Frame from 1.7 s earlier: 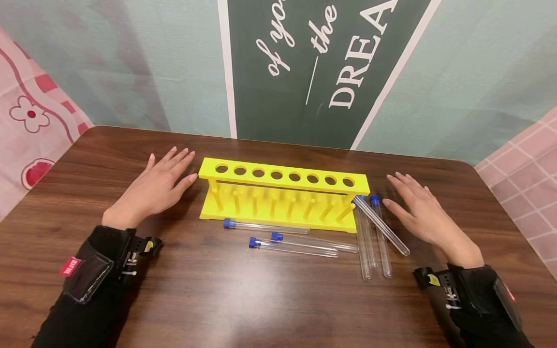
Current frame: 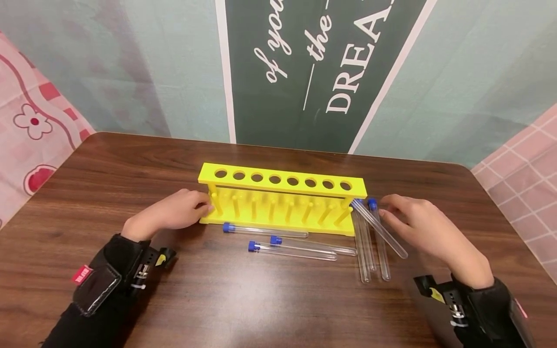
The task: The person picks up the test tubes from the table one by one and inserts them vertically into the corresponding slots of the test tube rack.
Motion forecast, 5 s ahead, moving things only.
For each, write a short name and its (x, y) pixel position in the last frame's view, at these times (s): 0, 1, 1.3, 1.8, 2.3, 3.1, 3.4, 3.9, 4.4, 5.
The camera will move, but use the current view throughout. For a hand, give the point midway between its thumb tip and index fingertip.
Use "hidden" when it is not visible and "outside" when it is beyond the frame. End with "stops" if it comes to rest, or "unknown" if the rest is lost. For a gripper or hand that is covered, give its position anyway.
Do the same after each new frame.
right hand: (387, 213) (362, 238) (344, 244) (313, 250) (294, 254) (289, 256) (290, 255) (290, 255) (289, 255) (284, 256)

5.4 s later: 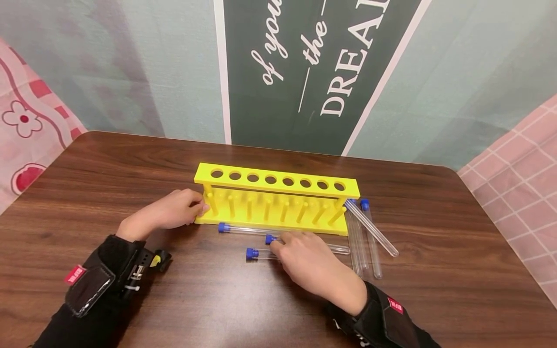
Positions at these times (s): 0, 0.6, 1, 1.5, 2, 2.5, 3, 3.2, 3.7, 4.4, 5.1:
clear test tube with blue cap: (291, 257) (300, 253) (309, 244) (311, 234) (310, 224) (313, 218) (310, 218) (308, 216) (303, 209) (279, 194) (249, 189)
right hand: (282, 255) (297, 253) (308, 246) (312, 236) (316, 222) (320, 216) (318, 218) (316, 218) (309, 209) (286, 192) (252, 186)

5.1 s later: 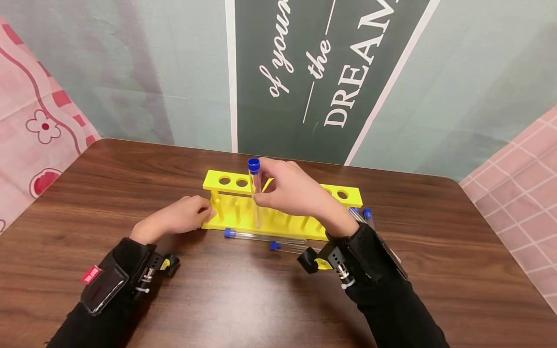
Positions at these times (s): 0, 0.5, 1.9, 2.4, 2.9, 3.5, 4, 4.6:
clear test tube with blue cap: (257, 193) (247, 185) (225, 144) (224, 158) (225, 175) (224, 183) stops
right hand: (260, 190) (250, 182) (227, 141) (225, 151) (226, 166) (225, 173) (227, 175) (246, 181)

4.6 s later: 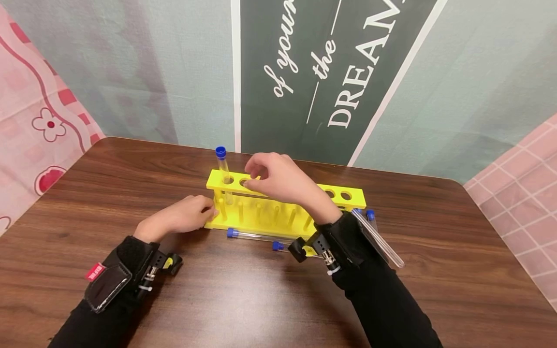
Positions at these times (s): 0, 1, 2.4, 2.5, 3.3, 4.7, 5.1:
clear test tube with blue cap: (305, 251) (305, 251) (305, 251) (305, 251) (316, 255) (314, 256) (311, 251)
right hand: (250, 181) (290, 218) (308, 251) (309, 251) (310, 252) (302, 256) (305, 252)

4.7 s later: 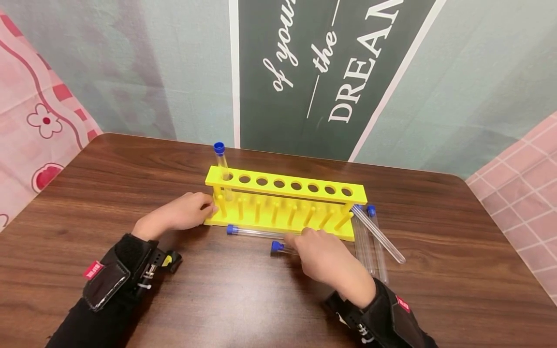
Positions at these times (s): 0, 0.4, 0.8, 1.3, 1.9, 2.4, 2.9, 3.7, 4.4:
clear test tube with blue cap: (314, 255) (311, 251) (304, 243) (289, 227) (273, 208) (267, 193) (264, 181) (257, 164) (244, 146)
right hand: (302, 253) (305, 249) (299, 242) (286, 224) (275, 203) (271, 187) (268, 174) (261, 155) (248, 139)

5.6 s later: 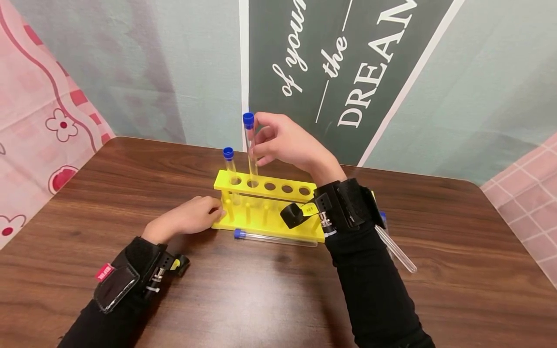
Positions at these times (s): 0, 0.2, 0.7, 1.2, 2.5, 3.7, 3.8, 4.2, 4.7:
clear test tube with blue cap: (252, 154) (251, 160) (253, 174) (253, 178) (251, 184) stops
right hand: (254, 145) (253, 151) (256, 163) (258, 167) (261, 176) (277, 204) (279, 206) (285, 213) (281, 228)

